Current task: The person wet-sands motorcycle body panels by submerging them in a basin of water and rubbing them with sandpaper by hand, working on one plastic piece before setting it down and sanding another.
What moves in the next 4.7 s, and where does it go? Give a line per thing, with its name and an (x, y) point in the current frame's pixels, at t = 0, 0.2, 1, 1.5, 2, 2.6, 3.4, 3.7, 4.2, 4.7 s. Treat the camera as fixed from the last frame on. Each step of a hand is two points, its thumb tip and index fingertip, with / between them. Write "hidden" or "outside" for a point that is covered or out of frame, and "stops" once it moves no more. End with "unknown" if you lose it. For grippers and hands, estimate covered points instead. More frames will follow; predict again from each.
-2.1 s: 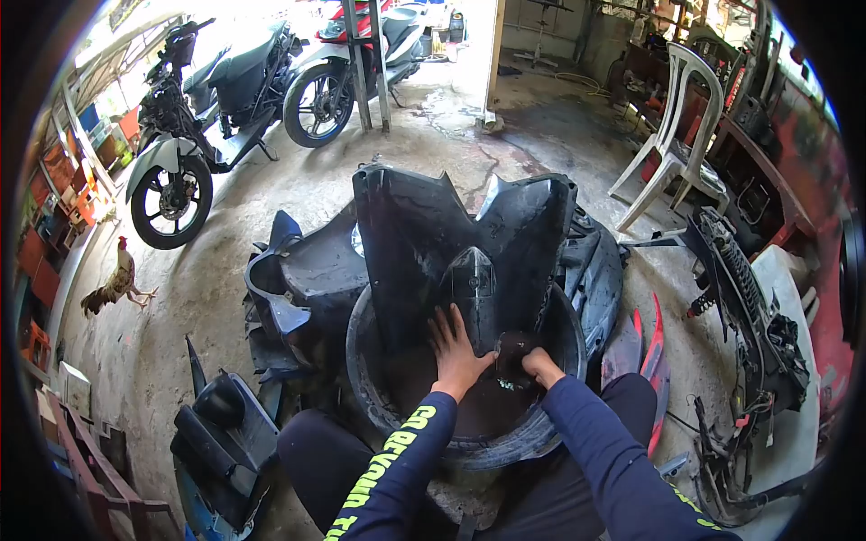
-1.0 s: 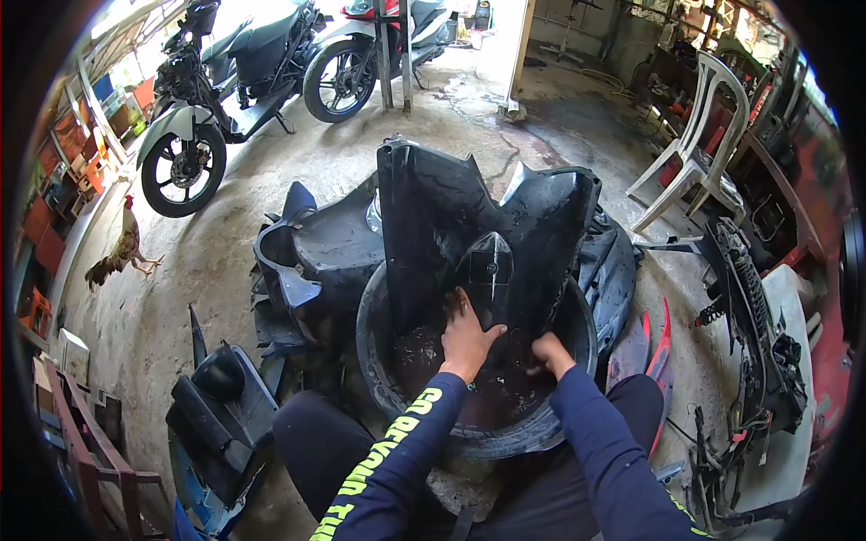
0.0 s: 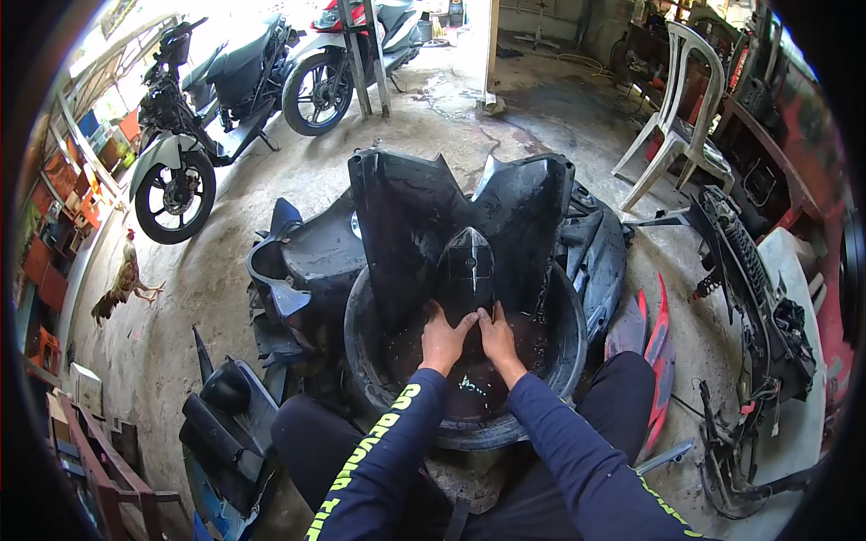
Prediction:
black V-shaped motorcycle fairing panel: (467, 245) (465, 245) (464, 243) (471, 242) (490, 222) (463, 215) (494, 232) (485, 228) (488, 208) (452, 200)
small dark piece of sandpaper: hidden hidden hidden hidden hidden hidden (453, 271) (463, 257) (453, 245) (459, 214)
left hand: (474, 310)/(428, 295) (476, 313)/(435, 310) (468, 318)/(433, 307) (438, 315)/(452, 327) (420, 283)/(422, 278) (382, 266)/(389, 261) (405, 277)/(417, 270) (414, 296)/(419, 287) (413, 286)/(426, 274) (379, 298)/(387, 271)
right hand: (482, 305)/(499, 301) (483, 304)/(497, 315) (463, 298)/(500, 298) (473, 307)/(502, 300) (504, 302)/(504, 309) (502, 347)/(501, 345) (465, 285)/(456, 260) (475, 272)/(463, 252) (466, 256)/(454, 240) (468, 244)/(452, 212)

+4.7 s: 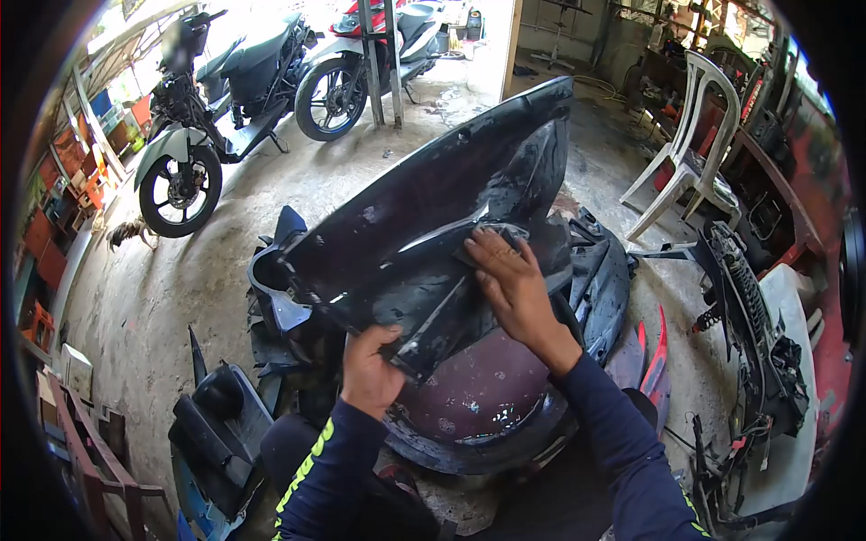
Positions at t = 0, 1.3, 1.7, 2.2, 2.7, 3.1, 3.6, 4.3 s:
black V-shaped motorcycle fairing panel: (467, 233) (493, 229) (496, 233) (514, 228) (512, 229) (515, 230) (515, 228) (509, 226)
small dark piece of sandpaper: (474, 248) (504, 237) (516, 236) (531, 233) (526, 229) (478, 265) (474, 272) (518, 232)
left hand: (386, 328)/(396, 301) (430, 313)/(440, 297) (437, 320)/(439, 293) (451, 319)/(451, 290) (454, 314)/(452, 282) (454, 311)/(450, 278) (452, 312)/(448, 280) (458, 306)/(456, 276)
right hand: (479, 279)/(466, 245) (511, 254)/(503, 239) (497, 270)/(484, 255) (530, 249)/(527, 230) (525, 251)/(520, 235) (495, 286)/(484, 264) (485, 302)/(472, 282) (521, 260)/(514, 242)

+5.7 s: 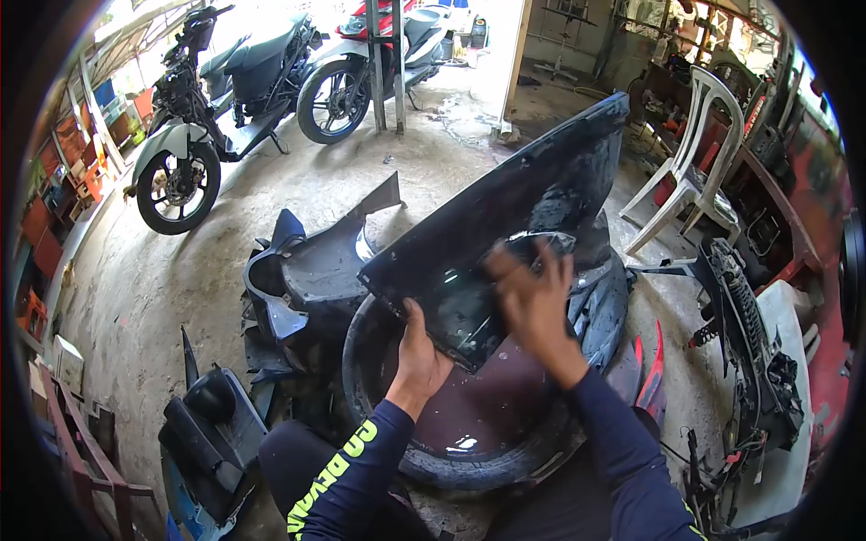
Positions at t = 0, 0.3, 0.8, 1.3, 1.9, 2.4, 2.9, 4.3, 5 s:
small dark piece of sandpaper: hidden (503, 249) hidden hidden (496, 256) hidden hidden hidden (484, 278)
left hand: (406, 293)/(451, 279) (408, 296)/(454, 282) (405, 294)/(444, 285) (411, 293)/(437, 285) (419, 291)/(438, 283) (426, 297)/(438, 286) (428, 305)/(442, 294) (432, 310)/(444, 298) (455, 321)/(457, 302)
right hand: (492, 295)/(481, 272) (504, 282)/(493, 261) (493, 295)/(482, 272) (477, 320)/(461, 299) (502, 286)/(495, 254) (498, 291)/(490, 260) (477, 318)/(469, 303) (507, 283)/(504, 265) (480, 301)/(477, 290)

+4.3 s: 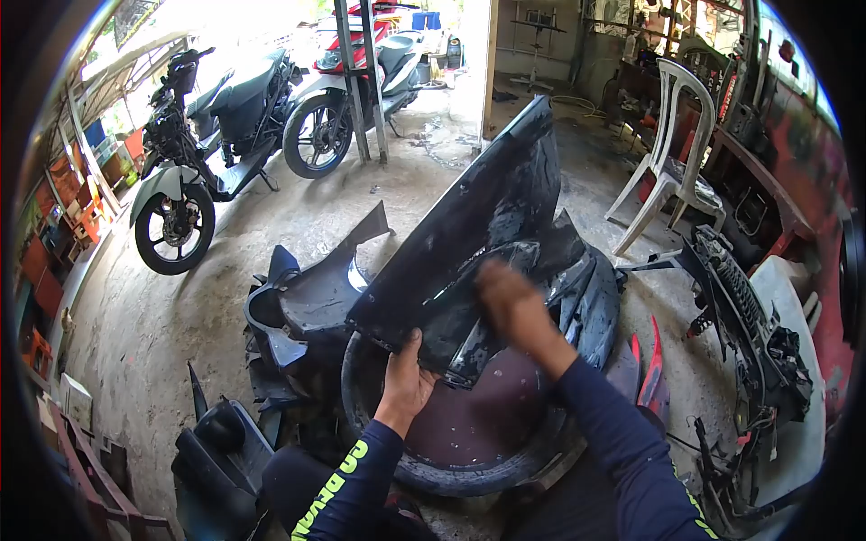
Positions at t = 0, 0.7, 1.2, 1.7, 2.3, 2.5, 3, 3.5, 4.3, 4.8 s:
small dark piece of sandpaper: hidden (458, 294) (467, 280) (464, 284) (454, 292) (443, 306) (438, 312) (444, 311) (447, 313) (477, 286)
left hand: (416, 328)/(427, 316) (437, 336)/(439, 318) (442, 337)/(444, 319) (441, 333)/(445, 316) (451, 337)/(456, 318) (454, 336)/(451, 316) (460, 340)/(458, 319) (454, 335)/(453, 315) (455, 338)/(453, 316) (462, 344)/(462, 324)
right hand: (484, 296)/(479, 280) (456, 315)/(453, 305) (469, 300)/(465, 294) (468, 307)/(464, 298) (454, 312)/(453, 305) (443, 327)/(441, 320) (436, 336)/(436, 331) (441, 334)/(441, 327) (448, 328)/(446, 325) (470, 303)/(470, 296)

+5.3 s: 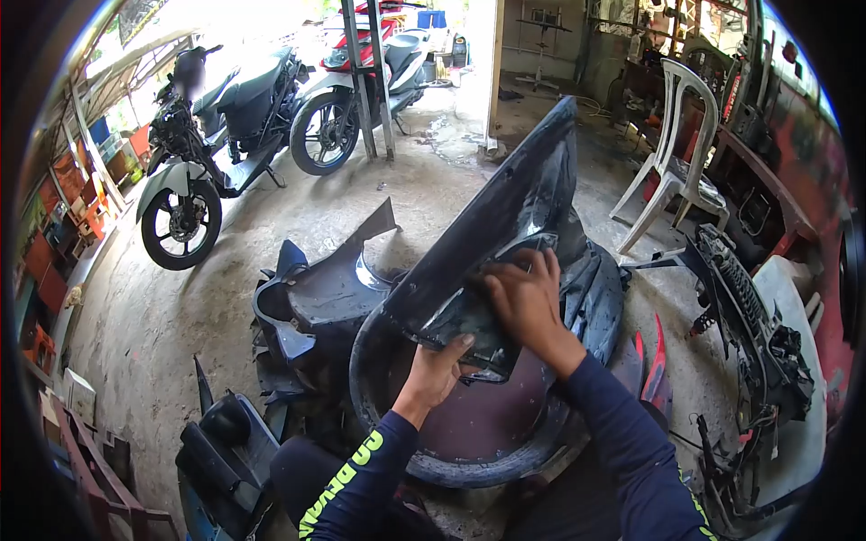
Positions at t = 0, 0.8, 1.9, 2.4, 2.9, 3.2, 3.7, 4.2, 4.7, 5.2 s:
small dark piece of sandpaper: (479, 277) hidden (471, 297) (503, 266) (512, 256) (526, 257) (547, 260) (567, 262) (540, 245) (531, 246)
left hand: (469, 336)/(468, 312) (456, 337)/(458, 316) (441, 336)/(445, 319) (455, 346)/(456, 323) (470, 348)/(470, 326) (474, 349)/(477, 328) (468, 345)/(471, 324) (453, 339)/(457, 317) (465, 346)/(465, 325) (467, 347)/(468, 324)
right hand: (492, 279)/(489, 274) (488, 308)/(482, 294) (481, 323)/(471, 307) (504, 279)/(500, 267) (531, 252)/(529, 248) (544, 242)/(544, 240) (552, 242)/(552, 242) (577, 247)/(567, 241) (546, 257)/(539, 238) (536, 258)/(530, 241)

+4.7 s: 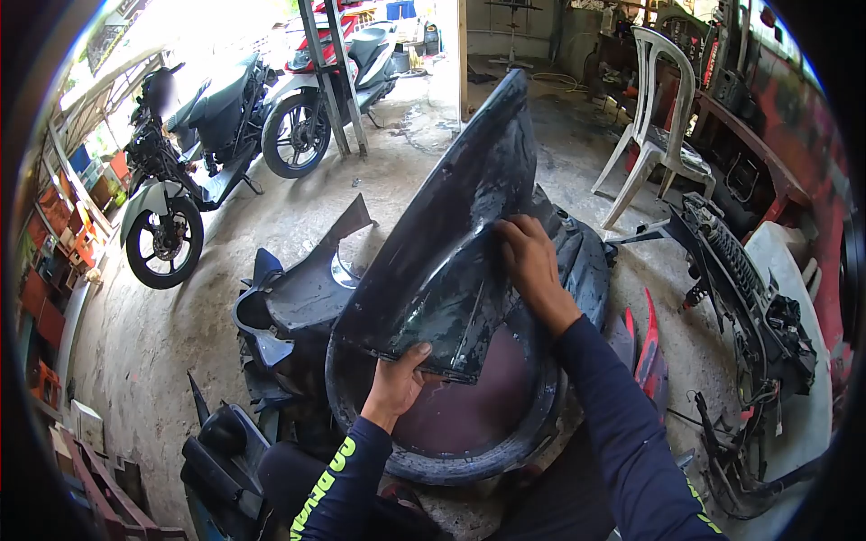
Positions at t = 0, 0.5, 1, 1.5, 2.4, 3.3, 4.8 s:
small dark piece of sandpaper: (499, 230) (489, 233) (476, 245) (476, 246) (476, 248) hidden hidden
left hand: (425, 343)/(427, 321) (429, 344)/(430, 320) (420, 334)/(423, 313) (410, 334)/(415, 313) (407, 332)/(412, 311) (396, 314)/(406, 301) (386, 304)/(410, 292)
right hand: (507, 243)/(498, 223) (496, 245)/(487, 227) (487, 265)/(472, 241) (477, 294)/(457, 272) (481, 285)/(468, 264) (443, 360)/(418, 340) (433, 330)/(419, 302)

